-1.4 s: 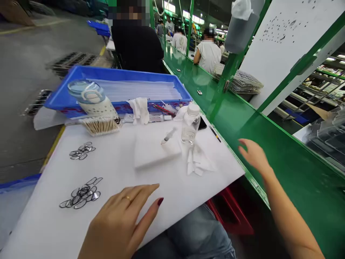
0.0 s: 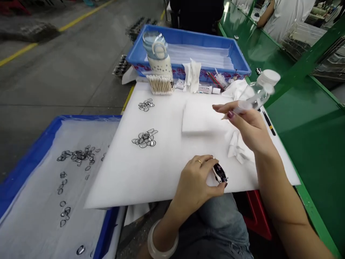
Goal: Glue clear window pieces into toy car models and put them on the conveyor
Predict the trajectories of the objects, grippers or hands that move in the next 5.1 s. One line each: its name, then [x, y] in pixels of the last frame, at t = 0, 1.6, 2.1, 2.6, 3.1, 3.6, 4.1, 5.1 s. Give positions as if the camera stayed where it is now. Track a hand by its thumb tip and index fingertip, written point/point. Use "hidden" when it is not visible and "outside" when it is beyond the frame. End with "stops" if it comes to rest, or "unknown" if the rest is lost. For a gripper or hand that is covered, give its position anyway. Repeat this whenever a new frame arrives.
black and white toy car: [220, 173] [219, 168] [219, 168] [220, 171] [216, 175] [214, 170] [212, 165] [212, 165]
glue syringe: [241, 108] hidden [255, 162] [230, 128] [213, 106] stops
white wiping cloth: [237, 147] [237, 147] [237, 147] [237, 147] [237, 147] [252, 147] [317, 91] hidden
left hand: [219, 180]/[219, 162] [222, 171]/[217, 162] [222, 171]/[217, 160] [220, 176]/[217, 162] [213, 180]/[216, 165] [215, 176]/[213, 157] [154, 141]/[155, 142] [180, 159]/[185, 159]

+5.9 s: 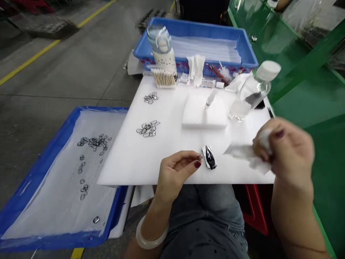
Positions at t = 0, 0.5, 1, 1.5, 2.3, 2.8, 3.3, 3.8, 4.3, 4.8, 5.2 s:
white wiping cloth: [253, 151] [233, 160] [218, 165] [216, 170] [222, 159] stops
clear black-rimmed window piece: [200, 158] [194, 163] [197, 166] [197, 169] [210, 158] hidden hidden hidden hidden hidden hidden
left hand: [201, 161]/[200, 157] [192, 163]/[196, 159] [197, 167]/[197, 162] [197, 169]/[197, 164] [210, 162]/[212, 158] [206, 160]/[206, 153] [207, 159]/[207, 152] [206, 160]/[207, 153] [211, 167]/[212, 146] [206, 159]/[207, 147] [206, 158]/[207, 147]
right hand: [273, 122]/[267, 136] [226, 160]/[225, 157] [212, 168]/[209, 167] [215, 174]/[209, 173] [218, 158]/[216, 159] [216, 158]/[214, 159] [215, 158]/[215, 159] [214, 158]/[214, 160] [217, 157]/[215, 158] [215, 155]/[215, 157] [214, 156]/[216, 157]

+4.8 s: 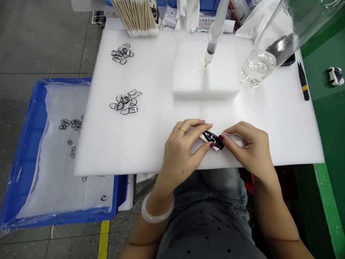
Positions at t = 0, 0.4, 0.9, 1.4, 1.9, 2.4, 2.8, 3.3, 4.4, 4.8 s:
black and white toy car: [213, 140] [213, 140] [209, 140] [211, 142] [209, 143] outside outside stops
black and white toy car: [335, 76] [335, 76] [335, 76] [335, 76] [335, 76] [335, 76] outside [206, 137] [218, 137] [217, 137]
glue syringe: [215, 35] [215, 35] [215, 35] [215, 35] [215, 35] [215, 35] [215, 35] [215, 35] hidden [294, 126]
white wiping cloth: [232, 137] [231, 137] [232, 143] [231, 148] [244, 102] stops
left hand: [211, 140]/[211, 125] [210, 140]/[211, 125] [205, 141]/[213, 129] [202, 139]/[214, 131] [195, 134]/[203, 118] [198, 137]/[205, 128] [200, 136]/[206, 129] [206, 143]/[206, 127] [220, 144]/[222, 131] [221, 142]/[222, 130]
right hand: [222, 135]/[223, 137] [222, 136]/[223, 137] [224, 146]/[220, 142] [225, 150]/[219, 146] [217, 134]/[216, 114] outside outside [220, 100]/[213, 87] unknown

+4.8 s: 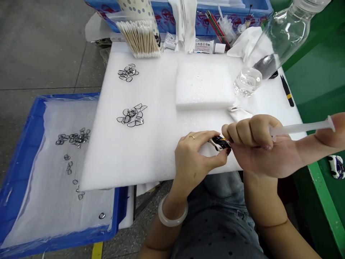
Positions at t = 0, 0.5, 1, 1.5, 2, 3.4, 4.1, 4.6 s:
glue syringe: [279, 131] [281, 133] [282, 134] [282, 135] hidden [226, 61] stops
white wiping cloth: [239, 113] [239, 113] [239, 113] [239, 113] [239, 113] [264, 120] [240, 178] [233, 170]
clear black-rimmed window piece: hidden hidden hidden hidden hidden hidden [238, 162] [224, 157]
left hand: [222, 147]/[222, 137] [223, 147]/[223, 138] [222, 147]/[222, 136] [222, 147]/[222, 137] [221, 150]/[222, 138] [141, 125]/[153, 125] [229, 169]/[250, 171] [222, 161]/[222, 153]
right hand: [284, 115]/[267, 147] [286, 117]/[269, 148] [293, 116]/[269, 148] [329, 114]/[268, 150] unknown

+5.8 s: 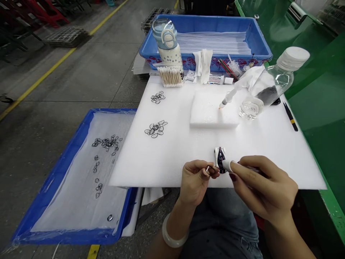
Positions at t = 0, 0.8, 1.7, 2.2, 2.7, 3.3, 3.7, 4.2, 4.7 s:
white wiping cloth: [231, 166] [254, 159] [220, 169] [296, 165] [264, 164] [243, 163] [242, 162] [247, 163] [248, 164]
clear black-rimmed window piece: [210, 170] [219, 172] [206, 166] [204, 167] [223, 165] hidden hidden hidden hidden
left hand: [211, 172]/[210, 166] [219, 174]/[216, 166] [208, 167]/[205, 163] [204, 168]/[204, 162] [221, 166]/[226, 163] [217, 164]/[220, 156] [217, 165]/[221, 155] [224, 169]/[223, 155] [219, 164]/[220, 156]
right hand: [236, 172]/[227, 168] [252, 162]/[248, 156] [217, 178]/[212, 175] [281, 158]/[299, 148] unknown

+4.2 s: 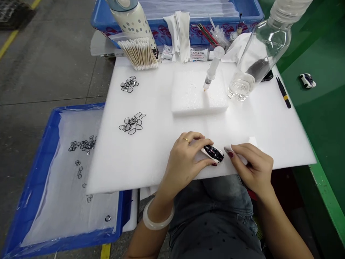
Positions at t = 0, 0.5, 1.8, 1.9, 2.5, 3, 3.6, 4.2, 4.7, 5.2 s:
white wiping cloth: [238, 150] [241, 149] [243, 149] [243, 150] [240, 152] [239, 153] [246, 152] [240, 153] [243, 150] [237, 160]
left hand: [215, 158]/[213, 143] [210, 153]/[210, 144] [209, 153]/[209, 145] [209, 153]/[209, 145] [208, 154]/[209, 145] [208, 154]/[210, 146] [208, 154]/[209, 145] [208, 154]/[209, 145] [209, 154]/[209, 144] [206, 154]/[210, 145]
right hand: [231, 152]/[227, 150] [224, 155]/[220, 153] [223, 154]/[221, 152] [222, 154]/[220, 152] [224, 159]/[221, 158] [222, 159]/[218, 157] [229, 158]/[225, 157] [222, 159]/[219, 158] [223, 152]/[219, 148] [221, 169]/[215, 167]

